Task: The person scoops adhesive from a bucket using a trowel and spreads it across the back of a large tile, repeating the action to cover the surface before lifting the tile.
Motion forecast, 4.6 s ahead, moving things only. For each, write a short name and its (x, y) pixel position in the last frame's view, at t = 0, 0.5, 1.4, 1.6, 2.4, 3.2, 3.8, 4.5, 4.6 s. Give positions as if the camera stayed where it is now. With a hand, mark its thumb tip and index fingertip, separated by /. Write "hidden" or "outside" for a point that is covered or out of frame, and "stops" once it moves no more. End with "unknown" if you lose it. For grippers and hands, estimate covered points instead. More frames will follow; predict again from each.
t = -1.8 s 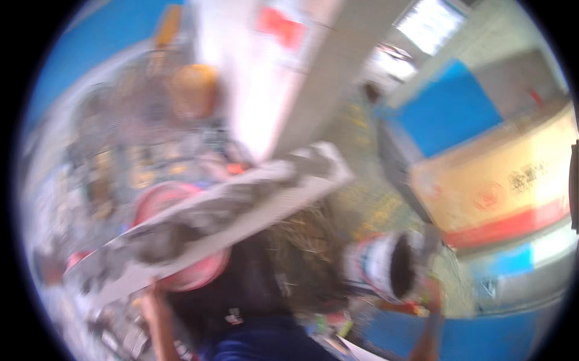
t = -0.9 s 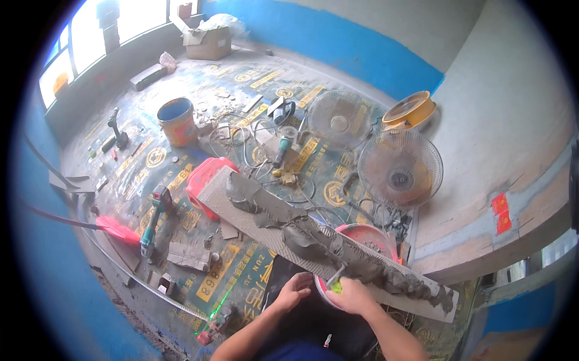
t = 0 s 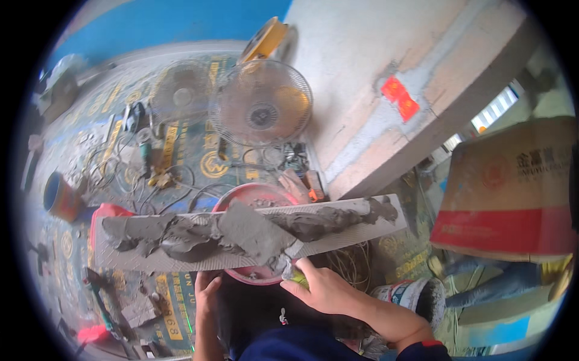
trowel with green handle: (266, 242) (356, 240) (337, 246) (358, 234) (401, 241) (376, 262) (345, 257) (411, 210) (412, 208)
left hand: (219, 281)/(211, 259) (211, 277)/(210, 265) (203, 267)/(206, 264) (202, 268)/(205, 265) (201, 269)/(202, 267) (205, 270)/(198, 269) (204, 272)/(203, 270) (201, 267)/(206, 267) (201, 267)/(206, 267)
right hand: (290, 284)/(302, 268) (370, 265)/(382, 254) (356, 250)/(359, 267) (375, 249)/(382, 247) (416, 246)/(408, 262) (382, 285)/(372, 295) (334, 280)/(336, 276) (417, 219)/(416, 225) (418, 214)/(417, 221)

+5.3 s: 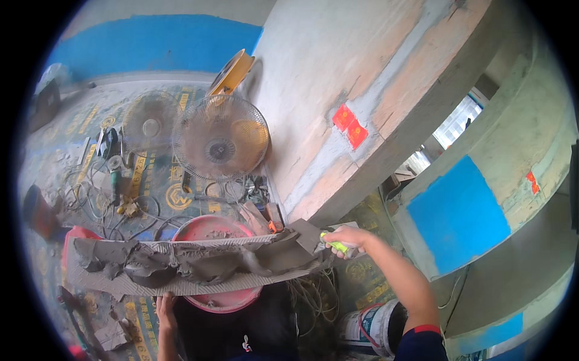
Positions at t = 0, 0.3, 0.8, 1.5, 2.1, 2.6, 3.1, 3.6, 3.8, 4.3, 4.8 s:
trowel with green handle: (313, 238) (282, 250) (428, 217) (292, 260) (350, 249) (363, 248) (373, 242) (358, 241) (388, 247) (315, 270) (377, 267)
left hand: (165, 294)/(168, 290) (163, 293)/(168, 289) (160, 297)/(166, 295) (166, 299)/(169, 295) (166, 297)/(170, 294) (159, 296)/(162, 295) (158, 294)/(160, 290) (153, 294)/(157, 291) (157, 292)/(161, 288) (147, 294)/(150, 290) (148, 289)/(152, 285)
right hand: (325, 238)/(329, 247) (306, 248)/(304, 260) (397, 265)/(394, 262) (317, 290)/(326, 287) (360, 269)/(369, 264) (372, 267)/(381, 258) (378, 255)/(386, 253) (373, 250)/(373, 255) (383, 255)/(392, 251) (318, 306)/(330, 294) (371, 285)/(372, 287)

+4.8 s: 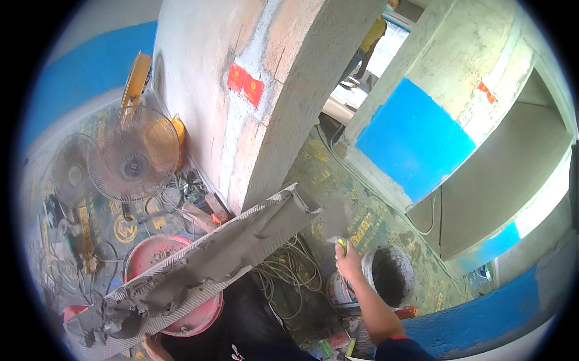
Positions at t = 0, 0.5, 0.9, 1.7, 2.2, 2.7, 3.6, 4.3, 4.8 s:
trowel with green handle: (336, 226) (317, 236) (308, 232) (244, 277) (259, 281) (184, 301) (250, 260) (290, 230) (307, 203)
left hand: (140, 334)/(142, 328) (143, 338)/(145, 333) (148, 338)/(151, 332) (150, 336)/(152, 332) (152, 335)/(154, 329) (156, 330)/(154, 321) (155, 332)/(153, 321) (151, 333)/(153, 328) (146, 333)/(150, 330)
right hand: (336, 247)/(339, 247) (331, 261)/(331, 261) (331, 240)/(327, 247) (288, 294)/(282, 284) (300, 301)/(293, 290) (222, 328)/(211, 304) (278, 276)/(276, 259) (320, 242)/(319, 231) (322, 195)/(321, 202)

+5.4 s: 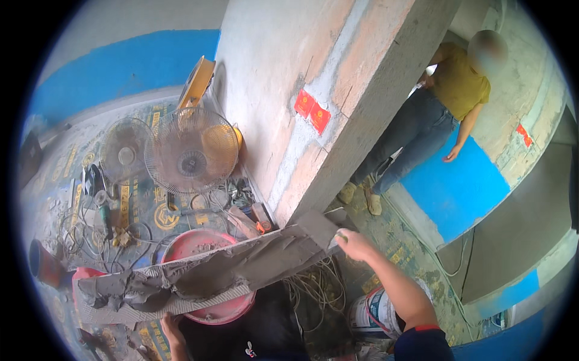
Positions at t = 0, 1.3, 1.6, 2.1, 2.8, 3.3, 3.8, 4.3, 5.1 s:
trowel with green handle: (320, 231) (261, 254) (286, 220) (324, 256) (356, 228) (347, 241) (244, 292) (273, 244) (239, 282)
left hand: (164, 315)/(168, 313) (174, 316)/(175, 312) (172, 314)/(178, 310) (167, 318)/(173, 316) (161, 315)/(167, 313) (163, 317)/(169, 316) (170, 317)/(174, 314) (175, 315)/(177, 307) (177, 313)/(179, 307)
right hand: (338, 237)/(341, 230) (292, 258)/(290, 242) (302, 241)/(306, 225) (349, 269)/(351, 256) (372, 235)/(377, 230) (371, 244)/(367, 248) (283, 303)/(274, 302) (299, 264)/(299, 246) (260, 299)/(258, 285)

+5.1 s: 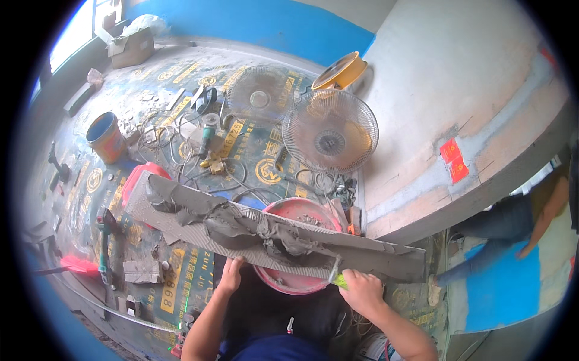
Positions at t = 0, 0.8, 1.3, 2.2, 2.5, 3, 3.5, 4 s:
trowel with green handle: (336, 266) (353, 271) (360, 274) (333, 260) (350, 269) (384, 252) (364, 276) (369, 296)
left hand: (240, 258)/(243, 253) (127, 205)/(125, 201) (131, 194)/(131, 194) (130, 200)/(123, 194) (133, 202)/(124, 195) (130, 204)/(125, 196) (125, 208)/(122, 197) (121, 207)/(119, 197)
right hand: (342, 290)/(351, 278) (354, 296)/(364, 288) (380, 294)/(372, 301) (348, 290)/(364, 288) (370, 280)/(367, 293) (384, 279)/(393, 280) (370, 303)/(373, 301) (387, 315)/(387, 313)

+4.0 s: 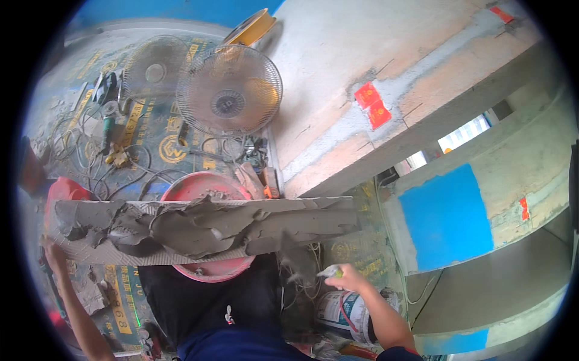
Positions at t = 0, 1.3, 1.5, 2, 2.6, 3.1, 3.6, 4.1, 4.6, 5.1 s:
trowel with green handle: (301, 264) (253, 258) (251, 267) (202, 243) (175, 302) (148, 246) (127, 280) (94, 250) (128, 260) (239, 219)
left hand: (51, 245)/(46, 235) (53, 241)/(49, 236) (53, 239)/(49, 236) stops
right hand: (327, 281)/(327, 278) (293, 272)/(293, 263) (294, 279)/(292, 270) (243, 272)/(244, 262) (220, 306)/(221, 299) (184, 279)/(191, 270) (159, 300)/(167, 299) (118, 287)/(133, 275) (156, 285)/(168, 283) (256, 230)/(263, 240)

